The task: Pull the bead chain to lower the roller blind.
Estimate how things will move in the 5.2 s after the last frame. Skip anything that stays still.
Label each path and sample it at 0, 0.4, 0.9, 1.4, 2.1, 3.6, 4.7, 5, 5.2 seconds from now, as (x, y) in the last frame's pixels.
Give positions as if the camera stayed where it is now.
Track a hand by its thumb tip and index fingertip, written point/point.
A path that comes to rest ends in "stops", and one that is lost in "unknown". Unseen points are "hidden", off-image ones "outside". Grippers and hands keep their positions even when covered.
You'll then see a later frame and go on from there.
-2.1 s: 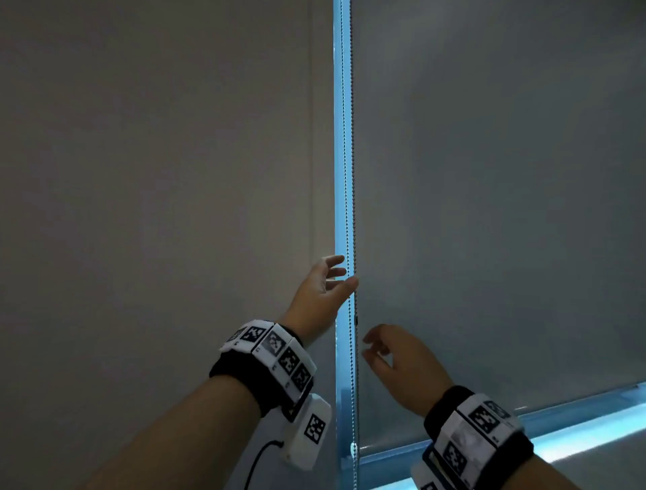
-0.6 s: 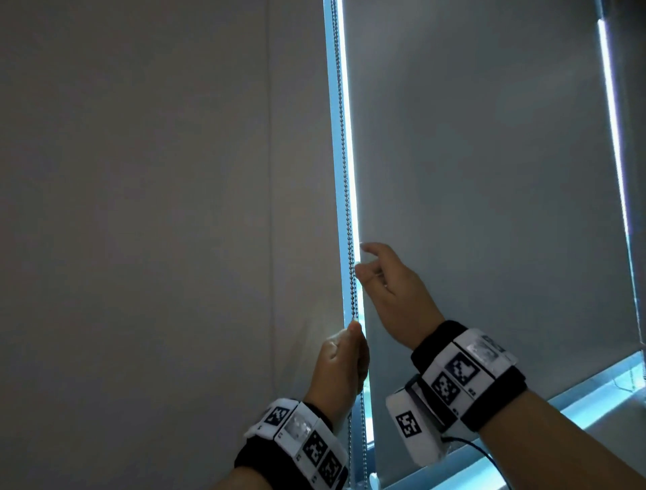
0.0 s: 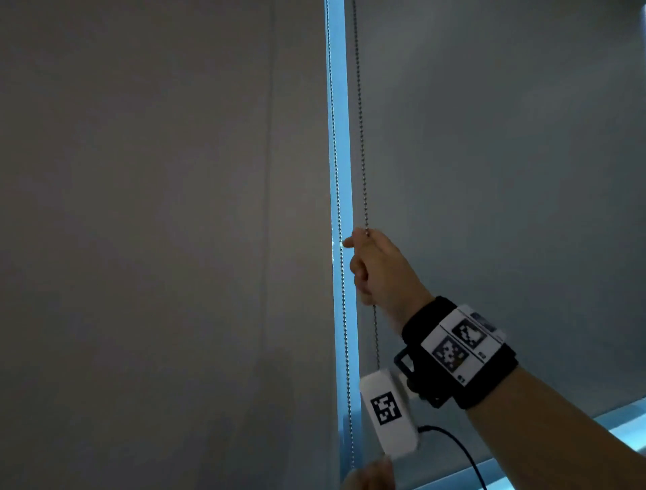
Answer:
metal bead chain: (349, 256) (356, 255) (365, 253) (350, 200) (350, 239) (346, 237) (336, 205) (344, 219) (345, 241)
gray roller blind: (165, 243) (172, 237) (181, 231) (163, 217) (165, 156) (179, 67) (278, 38) (290, 36) (320, 36)

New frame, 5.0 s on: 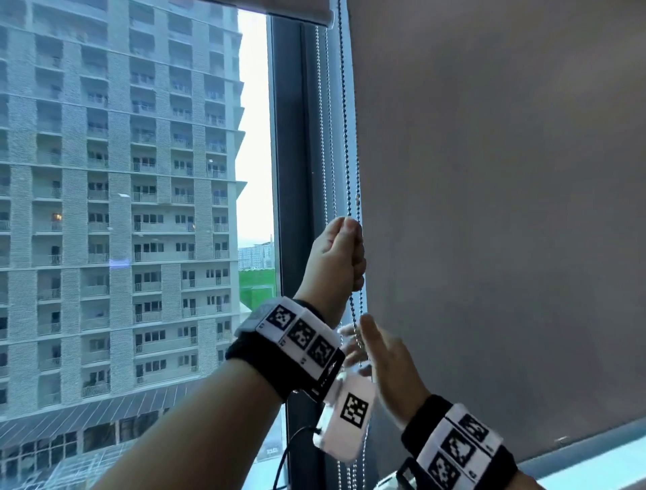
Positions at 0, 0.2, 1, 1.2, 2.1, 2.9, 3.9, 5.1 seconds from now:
metal bead chain: (349, 209) (351, 232) (366, 225) (359, 226) (351, 243) (360, 235) (345, 251) (365, 249)
gray roller blind: (283, 8) (316, 6) hidden hidden hidden hidden hidden hidden
left hand: (351, 223)/(353, 243) (354, 247)/(357, 269) (341, 309)/(380, 327) (339, 226)/(371, 240) (354, 269)/(362, 303) (333, 230)/(365, 247) (349, 279)/(345, 309) (378, 393)/(392, 361)
right hand: (368, 322)/(337, 339) (377, 274)/(347, 288) (363, 235)/(363, 272) (354, 265)/(350, 296) (374, 265)/(347, 275) (358, 256)/(350, 292) (359, 334)/(340, 327) (364, 291)/(368, 342)

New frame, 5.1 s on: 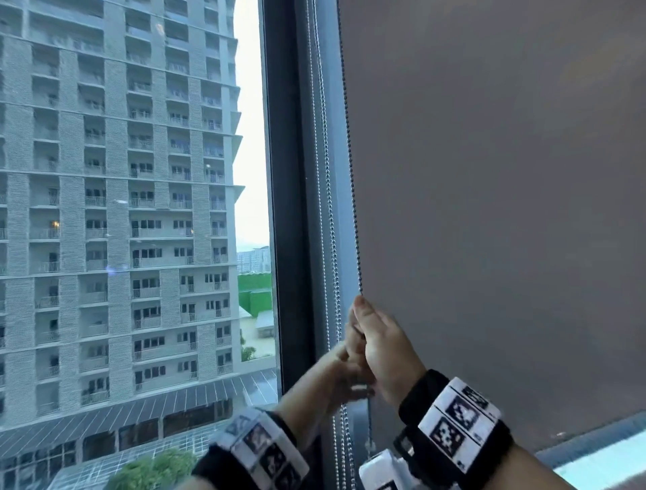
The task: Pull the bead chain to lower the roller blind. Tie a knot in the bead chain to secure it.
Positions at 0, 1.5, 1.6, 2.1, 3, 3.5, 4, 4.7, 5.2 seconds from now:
metal bead chain: (357, 253) (338, 250) (339, 247) (343, 230) (350, 200) (363, 259) (358, 201) (359, 207) (357, 200)
left hand: (372, 392)/(386, 361) (346, 304)/(344, 333) (349, 306)/(348, 337) unknown
right hand: (357, 294)/(361, 342) (347, 269)/(323, 282) (340, 267)/(321, 280) unknown

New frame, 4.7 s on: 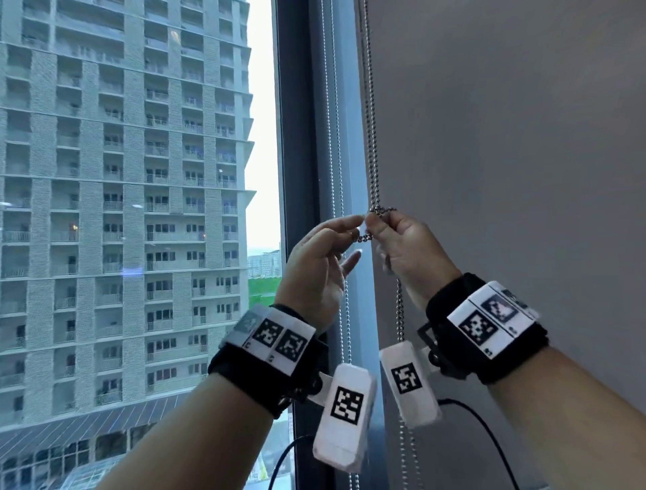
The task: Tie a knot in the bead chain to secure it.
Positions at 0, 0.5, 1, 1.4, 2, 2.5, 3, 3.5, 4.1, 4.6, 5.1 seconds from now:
metal bead chain: (376, 210) (375, 202) (368, 217) (358, 215) (368, 227) (380, 224) (366, 231) (366, 234) (382, 251) (394, 198) (388, 201)
left hand: (348, 243)/(365, 225) (348, 215)/(362, 206) (370, 209)/(378, 223) (341, 204)/(343, 239) (338, 289)/(338, 313) (292, 224)/(305, 238) (355, 337)/(356, 376) (378, 414)/(359, 444) (358, 349)/(373, 363) (341, 218)/(371, 224) (396, 204)/(390, 210)
right hand: (366, 213)/(364, 230) (372, 209)/(368, 217) (372, 226)/(369, 240) (368, 224)/(366, 243) (375, 229)/(371, 247) (390, 226)/(383, 239) (374, 223)/(370, 239) (376, 234)/(376, 227) (368, 235)/(360, 242) (401, 185)/(406, 201) (387, 211)/(377, 206)

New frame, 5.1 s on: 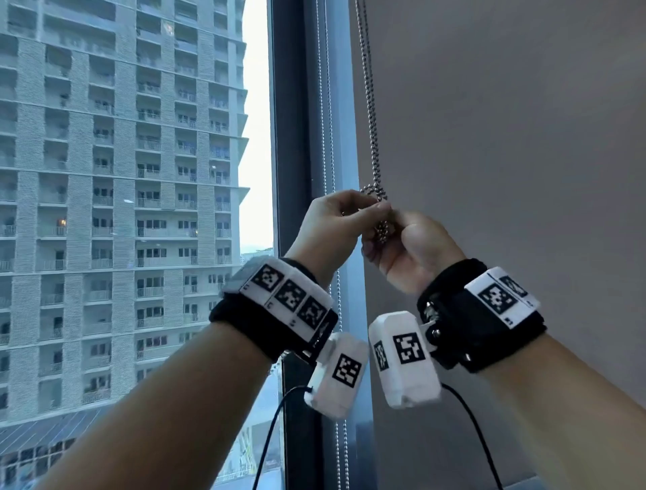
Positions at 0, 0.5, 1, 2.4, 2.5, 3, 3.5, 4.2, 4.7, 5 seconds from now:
metal bead chain: (378, 202) (362, 221) (357, 233) (349, 226) (349, 227) (327, 226) (350, 253) (336, 210) (346, 220) (347, 215)
left hand: (386, 205)/(381, 211) (357, 207)/(366, 217) (368, 219)/(386, 220) (345, 236)/(347, 226) (345, 238)/(346, 227) (317, 233)/(321, 213) (342, 267)/(370, 234) (340, 183)/(341, 164) (329, 209)/(321, 205) (316, 206)/(348, 196)
right hand: (377, 211)/(367, 206) (385, 213)/(361, 204) (348, 209)/(340, 208) (349, 306)/(342, 330) (346, 314)/(342, 337) (356, 329)/(359, 357) (343, 348)/(351, 378) (390, 246)/(377, 245) (352, 194)/(346, 198) (362, 190)/(357, 204)

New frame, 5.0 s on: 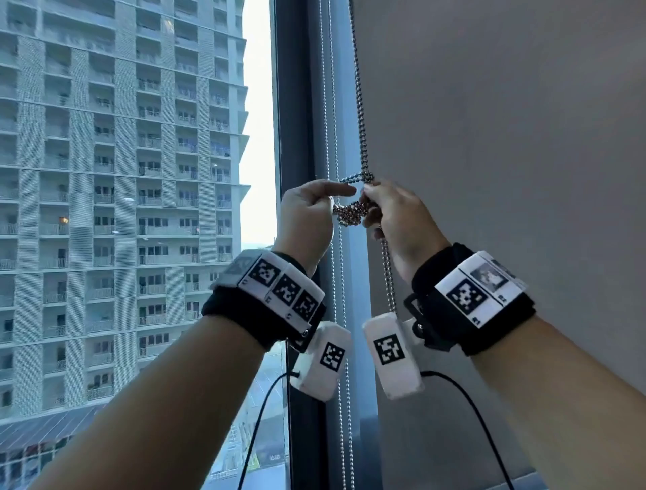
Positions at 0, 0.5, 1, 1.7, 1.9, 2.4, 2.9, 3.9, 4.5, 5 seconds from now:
metal bead chain: (353, 210) (366, 219) (353, 203) (361, 208) (374, 204) (370, 201) (342, 211) (369, 189) (382, 196) (368, 187)
left hand: (322, 202)/(354, 192) (366, 185)/(370, 202) (343, 176)/(335, 215) (333, 179)/(340, 203) (343, 195)/(359, 211) (342, 271)/(329, 309) (361, 314)/(342, 347) (325, 211)/(331, 233) (373, 170)/(372, 176) (368, 168)/(385, 179)
right hand: (369, 186)/(363, 199) (365, 191)/(355, 212) (360, 201)/(356, 214) (365, 197)/(361, 216) (380, 192)/(379, 206) (378, 193)/(375, 198) (343, 211)/(346, 201) (373, 186)/(369, 206) (377, 171)/(375, 173) (379, 165)/(365, 160)

